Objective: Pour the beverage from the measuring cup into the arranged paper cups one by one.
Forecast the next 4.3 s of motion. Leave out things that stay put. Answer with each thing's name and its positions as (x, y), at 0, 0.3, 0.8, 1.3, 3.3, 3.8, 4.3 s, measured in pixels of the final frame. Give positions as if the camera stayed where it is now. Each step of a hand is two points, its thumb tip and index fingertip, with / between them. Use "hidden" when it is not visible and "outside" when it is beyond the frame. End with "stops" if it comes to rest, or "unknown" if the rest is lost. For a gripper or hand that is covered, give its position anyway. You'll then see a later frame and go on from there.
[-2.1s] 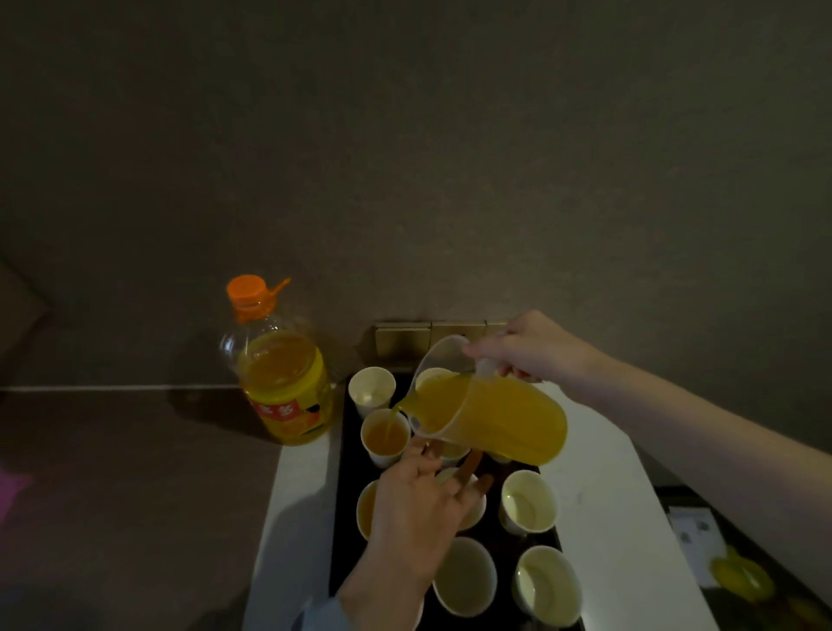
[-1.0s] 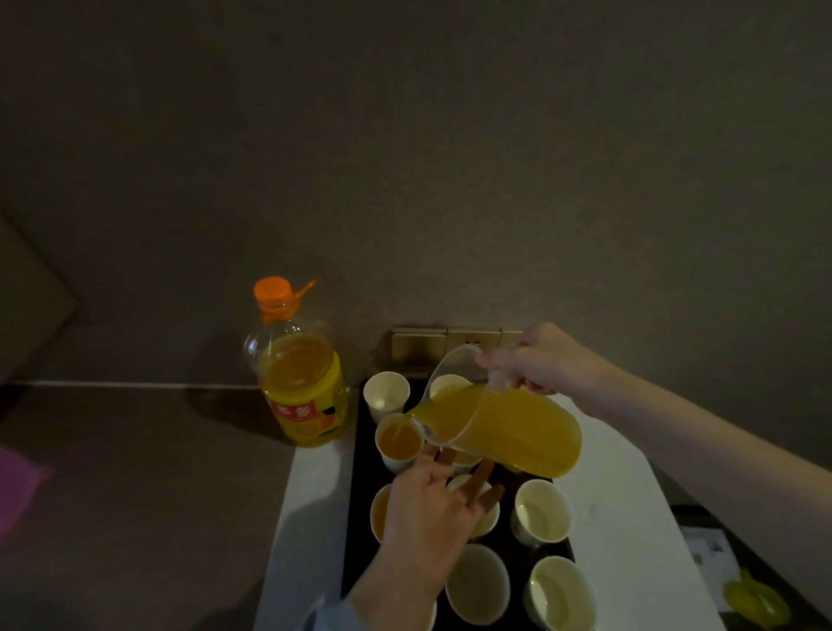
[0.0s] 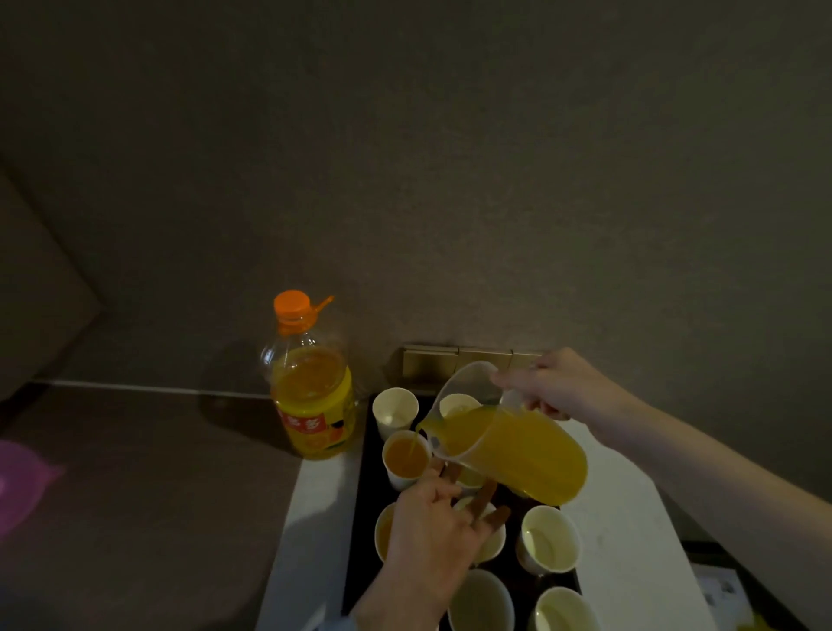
clear plastic measuring cup: (506, 437) (494, 399) (480, 388) (473, 392) (484, 391) stops
left hand: (454, 483)/(467, 450) (445, 443)/(449, 396) (438, 426)/(444, 385) (431, 427)/(440, 391) (455, 432)/(457, 400) (439, 431)/(450, 397) (446, 427)/(454, 417)
right hand: (485, 368)/(508, 392) (503, 335)/(521, 362) (475, 325)/(488, 339) (463, 332)/(471, 350) (456, 332)/(469, 340) stops

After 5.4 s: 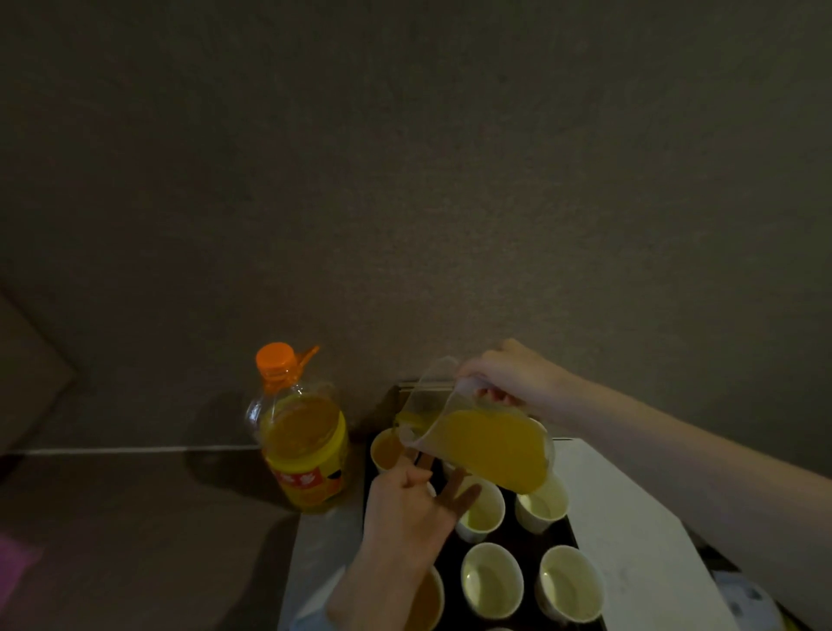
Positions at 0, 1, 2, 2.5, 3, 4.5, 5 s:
clear plastic measuring cup: (477, 431) (561, 433) (573, 442) (581, 445) stops
left hand: (436, 477)/(440, 430) (503, 463)/(516, 435) (538, 476)/(549, 444) (543, 478)/(556, 454) (541, 475)/(550, 467) (549, 475)/(558, 462) (544, 480)/(559, 461)
right hand: (458, 371)/(470, 384) (542, 369)/(555, 385) (535, 375)/(554, 396) (543, 377)/(565, 399) stops

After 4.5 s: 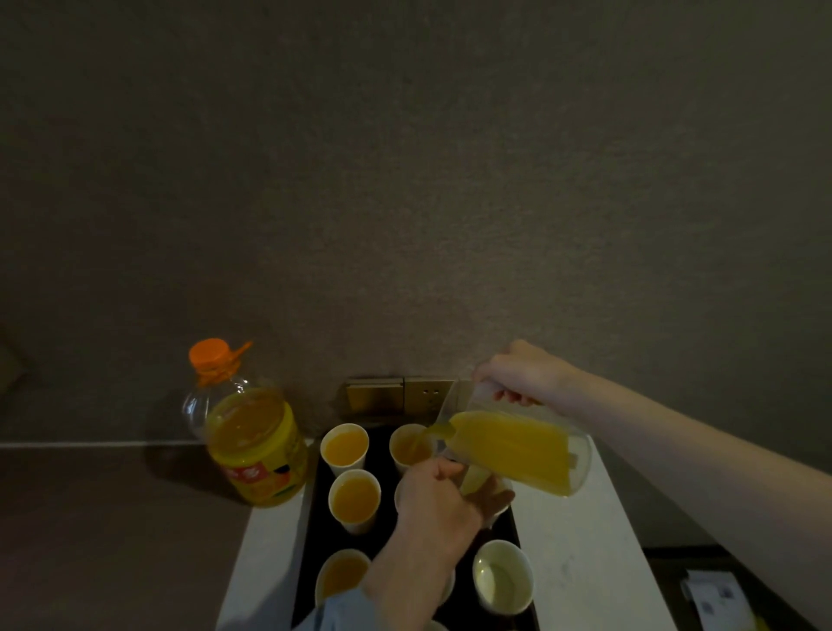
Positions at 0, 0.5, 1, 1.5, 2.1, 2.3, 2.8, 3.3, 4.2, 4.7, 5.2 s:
clear plastic measuring cup: (511, 438) (511, 440) (512, 438) (514, 438) (511, 438) (512, 437) (507, 437) (533, 493) (526, 525) (529, 517) (527, 510)
left hand: (475, 470)/(487, 458) (470, 476)/(486, 457) (476, 474)/(493, 459) (469, 476)/(491, 461) (477, 479)/(486, 470) (475, 474)/(480, 460) (469, 474)/(480, 447) (486, 528)/(510, 506) (482, 567)/(504, 541) (478, 555)/(501, 533) (477, 548)/(504, 530)
right hand: (471, 373)/(489, 392) (469, 375)/(489, 393) (472, 373)/(490, 392) (470, 373)/(488, 391) (467, 374)/(485, 392) (467, 375)/(486, 394) (496, 375)/(512, 396) (504, 422)/(527, 439) (479, 448)/(499, 469) (474, 438)/(493, 460) (471, 436)/(482, 452)

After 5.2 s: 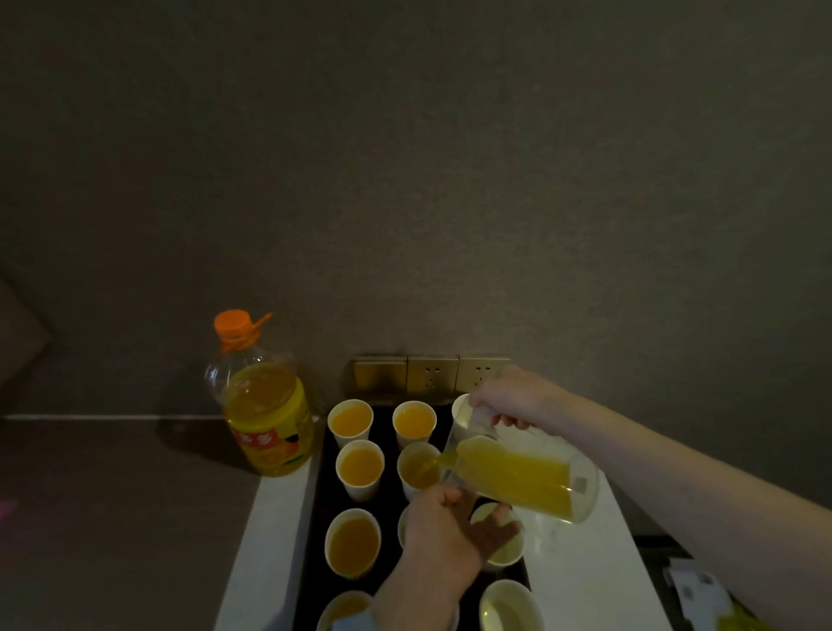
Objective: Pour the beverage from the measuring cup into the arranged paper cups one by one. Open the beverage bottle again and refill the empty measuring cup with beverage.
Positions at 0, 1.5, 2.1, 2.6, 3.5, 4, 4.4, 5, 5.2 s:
clear plastic measuring cup: (520, 464) (509, 456) (504, 450) (502, 431) (236, 490) (183, 527) (217, 517) (216, 510) (216, 510)
left hand: (475, 498)/(499, 484) (463, 487)/(486, 466) (462, 490)/(480, 462) (455, 480)/(446, 410) (149, 579)/(184, 471) (126, 531)/(156, 483) (172, 521)/(196, 479) (232, 340)/(256, 314) (237, 337)/(249, 319)
right hand: (471, 401)/(480, 415) (448, 398)/(464, 414) (457, 388)/(465, 403) (551, 392)/(557, 427) (284, 458)/(303, 490) (194, 554)/(215, 567) (215, 545)/(232, 568) (220, 376)/(253, 337) (228, 367)/(261, 332)

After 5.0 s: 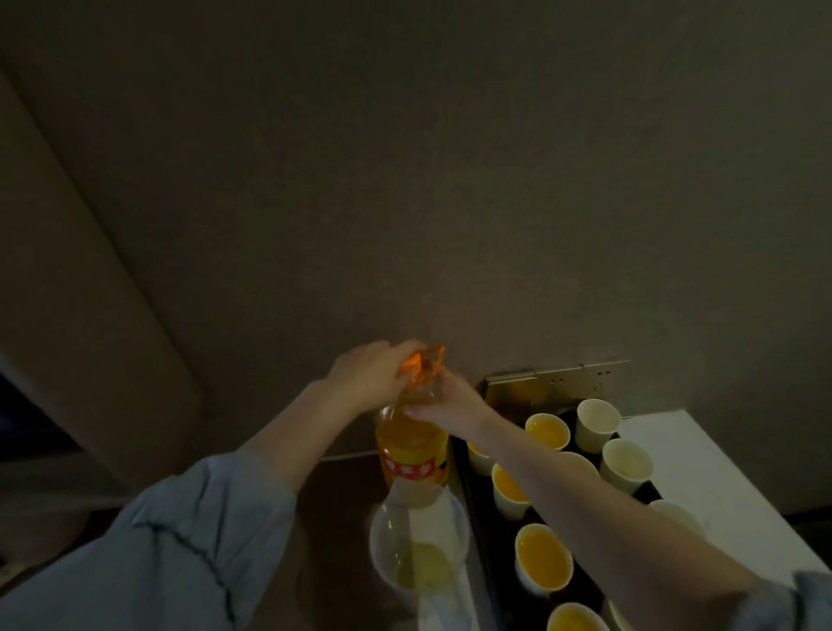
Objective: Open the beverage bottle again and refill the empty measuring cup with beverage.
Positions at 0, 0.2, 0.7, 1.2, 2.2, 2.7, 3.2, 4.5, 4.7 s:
large orange juice bottle: (412, 432) (411, 432) (411, 430) (411, 430) (414, 428) (413, 417) (448, 306) (590, 518) (594, 518)
orange bottle cap: (411, 363) (408, 359) (405, 355) (350, 479) (351, 523) stops
left hand: (413, 374)/(422, 347) (414, 371)/(417, 352) (421, 366)/(402, 350) (350, 476)/(366, 478) (407, 447)/(394, 412) (413, 441)/(399, 390) (452, 353)/(416, 290) (623, 549)/(610, 505) (616, 550)/(609, 509)
right hand: (402, 409)/(412, 369) (405, 401)/(417, 364) (405, 402)/(418, 363) (404, 402)/(420, 363) (417, 450)/(434, 397) (417, 437)/(433, 387) (457, 339)/(457, 244) (577, 533)/(519, 445) (576, 536)/(520, 450)

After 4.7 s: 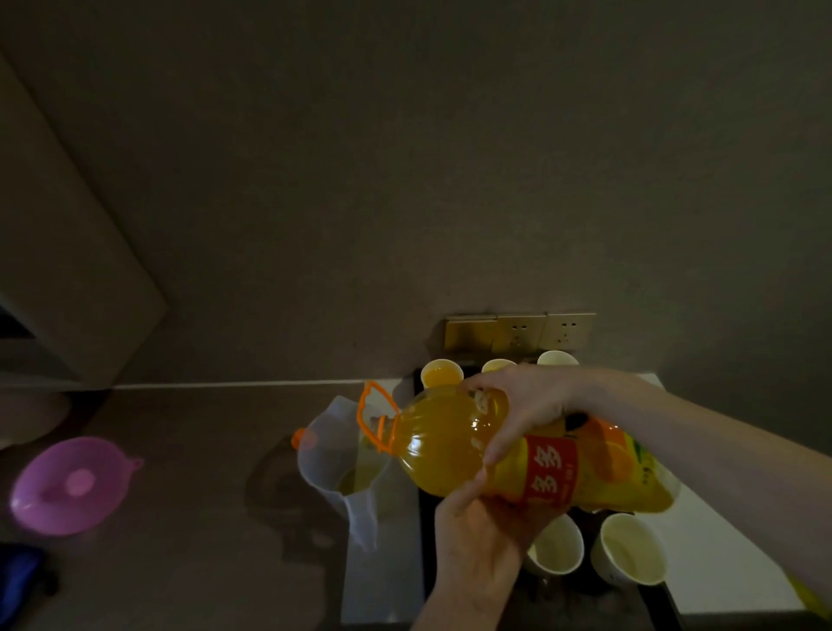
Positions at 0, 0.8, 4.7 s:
right hand: (481, 457)/(453, 380) (479, 455)/(454, 387) (469, 443)/(450, 385)

